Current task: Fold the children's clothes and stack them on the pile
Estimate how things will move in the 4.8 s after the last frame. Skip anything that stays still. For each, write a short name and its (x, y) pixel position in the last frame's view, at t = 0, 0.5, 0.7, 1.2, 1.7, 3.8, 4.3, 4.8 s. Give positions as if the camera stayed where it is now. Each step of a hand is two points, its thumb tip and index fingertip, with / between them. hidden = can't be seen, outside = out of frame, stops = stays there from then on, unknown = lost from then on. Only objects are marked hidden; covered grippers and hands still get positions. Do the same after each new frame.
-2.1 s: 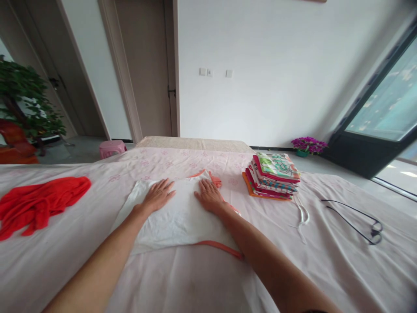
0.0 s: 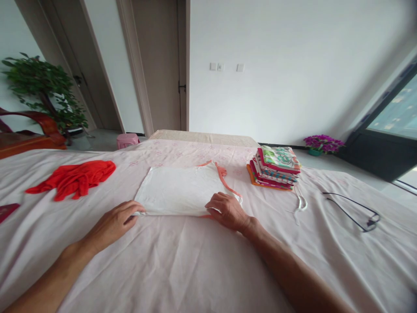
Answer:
white printed tank top with orange trim: (182, 191) (182, 191) (182, 192) (183, 195) (185, 192) (181, 193) (181, 184) (184, 182)
left hand: (136, 217)/(144, 213) (136, 215)/(139, 213) (135, 220)/(137, 222) (130, 222)/(131, 229) (202, 218)/(217, 218) unknown
right hand: (210, 209)/(207, 209) (203, 213)/(203, 216) (205, 216)/(205, 219) (235, 190)/(238, 190) (240, 198)/(241, 198) (228, 216)/(224, 218) (222, 183)/(223, 190) (217, 177)/(220, 182)

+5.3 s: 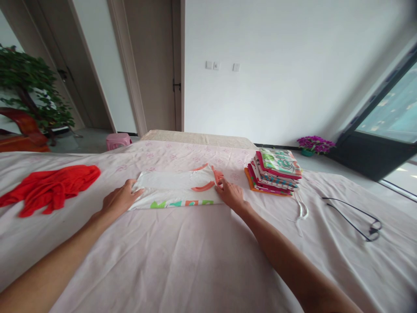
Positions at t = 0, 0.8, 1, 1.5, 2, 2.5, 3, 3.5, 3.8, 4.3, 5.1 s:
white printed tank top with orange trim: (176, 190) (176, 190) (177, 191) (179, 211) (181, 210) (180, 209) (179, 208) (177, 211) (177, 211) (177, 215) (177, 216)
left hand: (143, 189)/(135, 184) (132, 210)/(142, 206) (129, 210)/(137, 211) (159, 224)/(163, 219) (162, 225)/(165, 204) (162, 225)/(165, 205) (162, 224)/(165, 205) (144, 191)/(148, 187) (147, 186)/(147, 183) (130, 202)/(132, 200) (120, 211)/(129, 211)
right hand: (216, 185)/(219, 184) (223, 202)/(217, 201) (229, 202)/(221, 202) (217, 213)/(209, 206) (217, 199)/(214, 196) (215, 176)/(215, 172) (217, 184)/(214, 185) (216, 182)/(211, 176) (216, 182)/(212, 181) (223, 191)/(220, 193) (228, 200)/(223, 202)

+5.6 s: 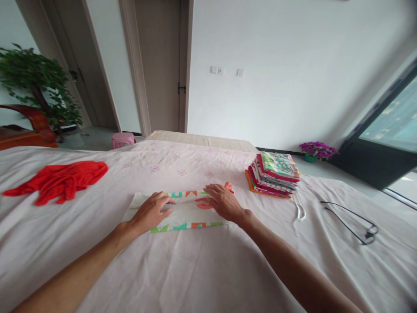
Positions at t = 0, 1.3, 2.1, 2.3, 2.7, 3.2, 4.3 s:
white printed tank top with orange trim: (182, 210) (182, 211) (177, 211) (179, 212) (191, 212) (204, 214) (194, 213)
left hand: (170, 208)/(174, 204) (144, 202)/(147, 195) (141, 204)/(135, 207) (148, 199)/(145, 198) (188, 194)/(183, 192) (204, 197)/(198, 196) (177, 204)/(174, 197)
right hand: (211, 199)/(205, 193) (216, 202)/(215, 190) (184, 222)/(184, 202) (184, 222)/(184, 202) (197, 203)/(192, 195) (217, 191)/(213, 183) (201, 206)/(197, 193)

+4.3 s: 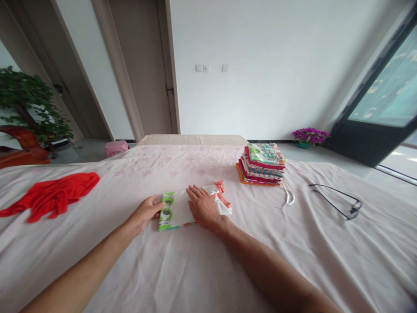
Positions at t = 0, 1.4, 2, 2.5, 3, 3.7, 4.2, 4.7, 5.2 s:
white printed tank top with orange trim: (185, 210) (211, 206) (213, 202) (209, 205) (208, 204) (205, 203) (213, 197) (258, 134) (263, 149)
left hand: (167, 204)/(165, 198) (211, 192)/(207, 182) (212, 206)/(207, 191) (214, 212)/(206, 192) (170, 211)/(170, 199) (169, 213)/(172, 201) stops
right hand: (190, 203)/(186, 191) (203, 185)/(206, 191) (220, 191)/(218, 187) (209, 191)/(210, 182) (216, 187)/(219, 184) (210, 191)/(215, 192) (213, 183)/(215, 185) (264, 126)/(266, 132) (269, 139)/(270, 144)

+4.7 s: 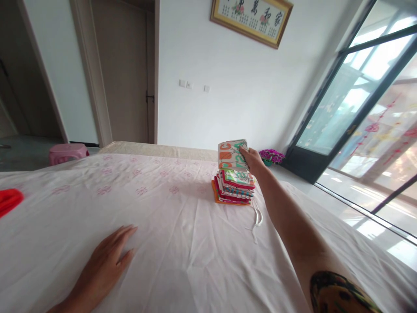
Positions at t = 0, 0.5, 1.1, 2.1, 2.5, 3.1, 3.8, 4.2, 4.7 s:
white printed tank top with orange trim: (233, 156) (236, 169) (238, 173) stops
red child's T-shirt: (8, 200) (8, 200) (8, 200) (8, 200) (8, 200) (76, 214) (149, 229) (140, 225) (144, 224)
left hand: (129, 247)/(135, 229) (130, 247)/(135, 230) (131, 247)/(137, 230) (128, 247)/(138, 230) (45, 222)/(42, 211) unknown
right hand: (238, 148)/(239, 154) (241, 160)/(242, 164) (238, 157)/(240, 152) (211, 174)/(210, 167) (180, 216)/(182, 205) (181, 216)/(181, 205) (183, 215)/(182, 216) (177, 235)/(169, 228) (201, 202)/(200, 205)

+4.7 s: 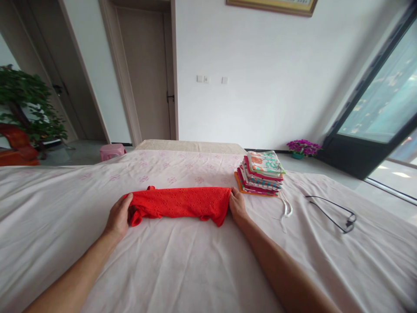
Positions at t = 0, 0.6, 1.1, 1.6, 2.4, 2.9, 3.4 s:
red child's T-shirt: (180, 203) (170, 215) (174, 225) (180, 228) (172, 228) (168, 225) (165, 217)
left hand: (134, 195)/(136, 197) (127, 194)/(134, 193) (159, 210)/(167, 199) (158, 216)/(167, 204) (146, 198)/(148, 197) (141, 196)/(147, 195) (135, 185)/(144, 186)
right hand: (227, 190)/(225, 193) (207, 202)/(205, 217) (199, 210)/(198, 209) (198, 220)/(194, 215) (197, 220)/(195, 216) (186, 239)/(184, 227) (181, 208)/(182, 211)

